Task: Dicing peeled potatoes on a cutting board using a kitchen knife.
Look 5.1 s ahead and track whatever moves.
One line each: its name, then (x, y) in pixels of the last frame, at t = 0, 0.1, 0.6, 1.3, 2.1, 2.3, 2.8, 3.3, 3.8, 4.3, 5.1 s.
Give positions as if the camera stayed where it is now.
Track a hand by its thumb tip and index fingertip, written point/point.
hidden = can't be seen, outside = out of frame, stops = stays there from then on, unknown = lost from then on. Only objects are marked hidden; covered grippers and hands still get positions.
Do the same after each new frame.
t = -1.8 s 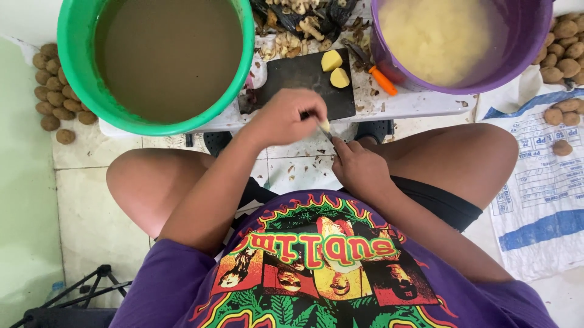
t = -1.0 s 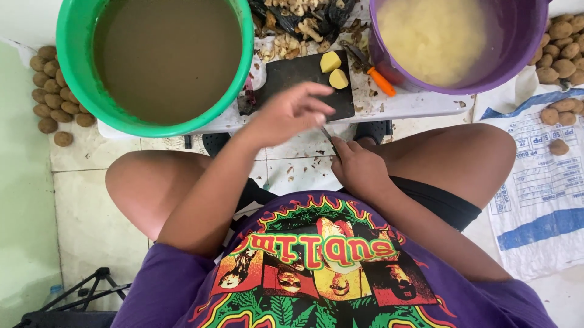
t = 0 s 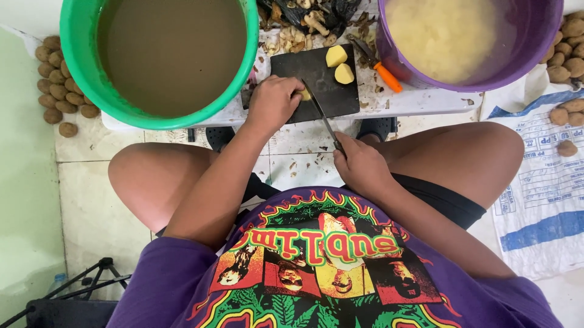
thin potato slice: hidden hidden hidden (309, 87) (308, 95) (307, 95) (313, 91) (448, 79) hidden hidden hidden
left hand: (296, 97)/(299, 93) (295, 97)/(298, 93) (296, 97)/(299, 92) (297, 95)/(298, 91) (303, 89)/(305, 88) (302, 93)/(305, 91) (305, 88)/(310, 89) (367, 167)/(399, 115) (313, 103)/(313, 95) (299, 95)/(300, 94) (299, 95)/(301, 93)
right hand: (336, 151)/(337, 133) (336, 151)/(337, 133) (336, 153)/(337, 135) (336, 157)/(337, 140) (339, 157)/(340, 140) (340, 157)/(341, 140) (344, 155)/(344, 136) (363, 154)/(360, 140) (342, 154)/(345, 133) (336, 151)/(337, 133) (335, 152)/(336, 136)

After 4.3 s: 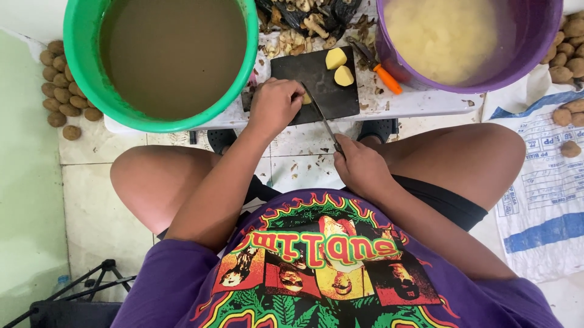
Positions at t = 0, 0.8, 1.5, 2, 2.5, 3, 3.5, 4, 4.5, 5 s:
kitchen knife: (324, 119) (323, 121) (326, 122) (323, 107) (326, 110) (331, 117) (323, 119) stops
thin potato slice: hidden hidden (310, 98) (344, 160) hidden hidden hidden hidden hidden hidden
left hand: (298, 98)/(300, 97) (298, 98)/(301, 96) (303, 96)/(305, 93) (333, 152)/(338, 158) (344, 161)/(356, 103) (296, 95)/(295, 88) (295, 97)/(297, 96) (294, 95)/(298, 95) stops
right hand: (336, 153)/(337, 135) (335, 155)/(336, 138) (341, 157)/(344, 138) (343, 155)/(346, 137) (344, 165)/(347, 154) (342, 152)/(343, 131) (339, 153)/(339, 136) (338, 154)/(338, 136) (336, 155)/(336, 139) (335, 157)/(336, 142)

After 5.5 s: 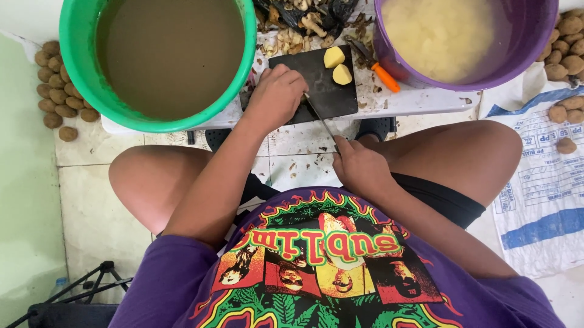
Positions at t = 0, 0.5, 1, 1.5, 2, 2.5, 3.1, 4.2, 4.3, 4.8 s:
kitchen knife: (322, 121) (311, 102) (327, 121) (323, 116) (323, 116) (323, 117) (325, 118) (318, 98) (331, 118) (327, 113)
thin potato slice: (307, 95) (422, 90) hidden hidden hidden hidden hidden hidden hidden hidden
left hand: (301, 92)/(304, 90) (348, 156)/(359, 105) (314, 99)/(317, 83) (296, 95)/(299, 91) (295, 94)/(298, 92) (295, 92)/(298, 91) (301, 92)/(303, 91) (346, 130)/(338, 86) (338, 118)/(335, 80) (294, 94)/(294, 89)

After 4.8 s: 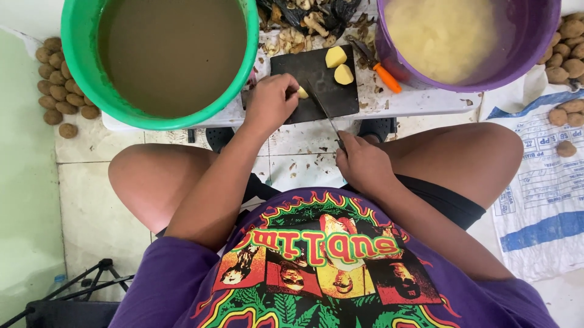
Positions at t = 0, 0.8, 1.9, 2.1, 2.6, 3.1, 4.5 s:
thin potato slice: hidden hidden (305, 94) (306, 95) (338, 151) hidden hidden
left hand: (295, 96)/(295, 90) (294, 93)/(298, 93) (298, 91)/(303, 88) (299, 91)/(301, 92) (333, 147)/(336, 148) (351, 155)/(366, 110) (293, 95)/(294, 92)
right hand: (340, 151)/(342, 133) (335, 153)/(336, 138) (331, 155)/(334, 141) (333, 155)/(335, 141) (336, 158)/(342, 152) (338, 164)/(337, 155) (335, 153)/(333, 140)

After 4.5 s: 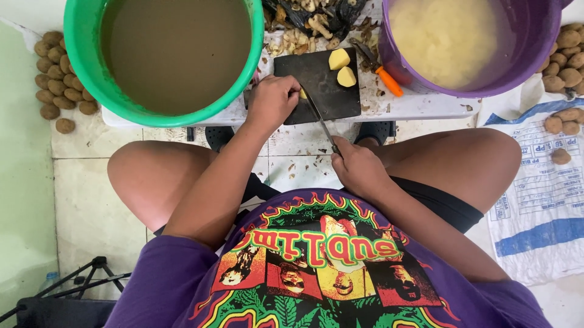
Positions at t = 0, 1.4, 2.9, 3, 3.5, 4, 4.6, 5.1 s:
kitchen knife: (320, 119) (311, 108) (321, 119) (321, 120) (322, 123) (323, 126) (318, 121) (323, 120)
left hand: (293, 95)/(295, 92) (349, 154)/(382, 112) (294, 96)/(296, 96) (294, 96)/(297, 96) (300, 99)/(306, 86) (310, 101)/(308, 99) (353, 161)/(371, 108) (297, 93)/(298, 88)
right hand: (335, 154)/(333, 141) (341, 158)/(344, 150) (337, 153)/(336, 138) (336, 153)/(336, 139) (337, 156)/(338, 145) (339, 157)/(338, 143) (342, 164)/(337, 150) (338, 157)/(338, 141)

